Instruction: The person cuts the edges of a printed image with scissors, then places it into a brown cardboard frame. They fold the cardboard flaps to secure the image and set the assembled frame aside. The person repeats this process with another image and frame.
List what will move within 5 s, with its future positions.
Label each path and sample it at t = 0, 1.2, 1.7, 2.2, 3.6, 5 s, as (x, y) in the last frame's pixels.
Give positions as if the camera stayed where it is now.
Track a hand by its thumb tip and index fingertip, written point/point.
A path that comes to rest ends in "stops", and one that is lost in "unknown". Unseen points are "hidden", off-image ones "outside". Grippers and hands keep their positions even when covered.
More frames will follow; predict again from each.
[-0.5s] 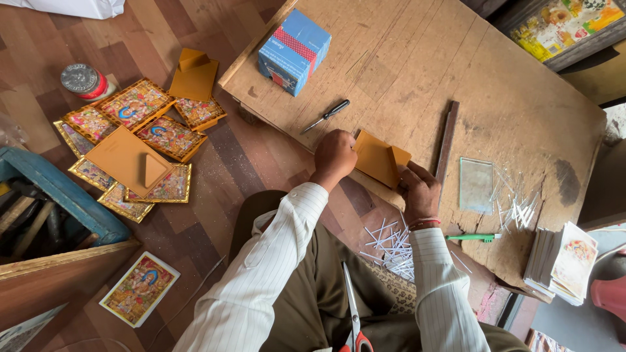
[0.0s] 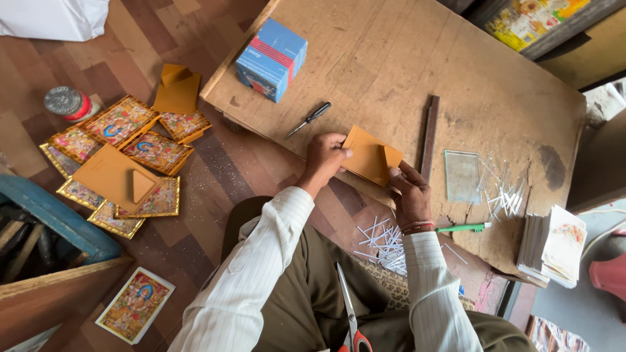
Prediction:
brown cardboard frame with stand: (371, 156) (381, 169) (385, 169) (389, 180) (383, 196) (374, 211)
left hand: (351, 150)/(353, 140) (358, 159)/(359, 151) (363, 161)/(364, 152) (368, 171)/(373, 162) (376, 168)/(377, 168) (381, 187)/(381, 180)
right hand: (394, 170)/(393, 158) (408, 192)/(408, 185) (402, 200)/(403, 183) (414, 198)/(420, 178) (404, 190)/(402, 185) (399, 192)/(401, 183)

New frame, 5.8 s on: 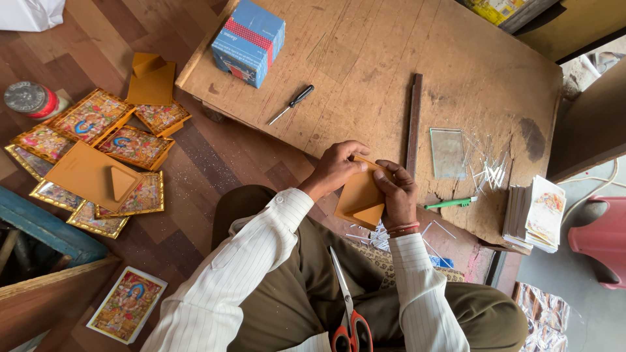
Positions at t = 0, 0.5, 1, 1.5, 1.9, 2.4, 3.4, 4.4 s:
brown cardboard frame with stand: (362, 195) (357, 199) (366, 181) (369, 181) (385, 170) (392, 165) (392, 179) (374, 171)
left hand: (368, 164)/(368, 158) (366, 166)/(367, 163) (359, 143)/(364, 146) (362, 160)/(364, 148) (366, 176)/(365, 171) (371, 164)/(371, 161) (365, 169)/(382, 139) (365, 167)/(364, 140)
right hand: (379, 173)/(380, 163) (376, 173)/(377, 166) (390, 199)/(374, 192) (381, 215)/(381, 195) (396, 206)/(396, 186) (390, 199)/(398, 185) (402, 214)/(403, 207) (380, 205)/(396, 184)

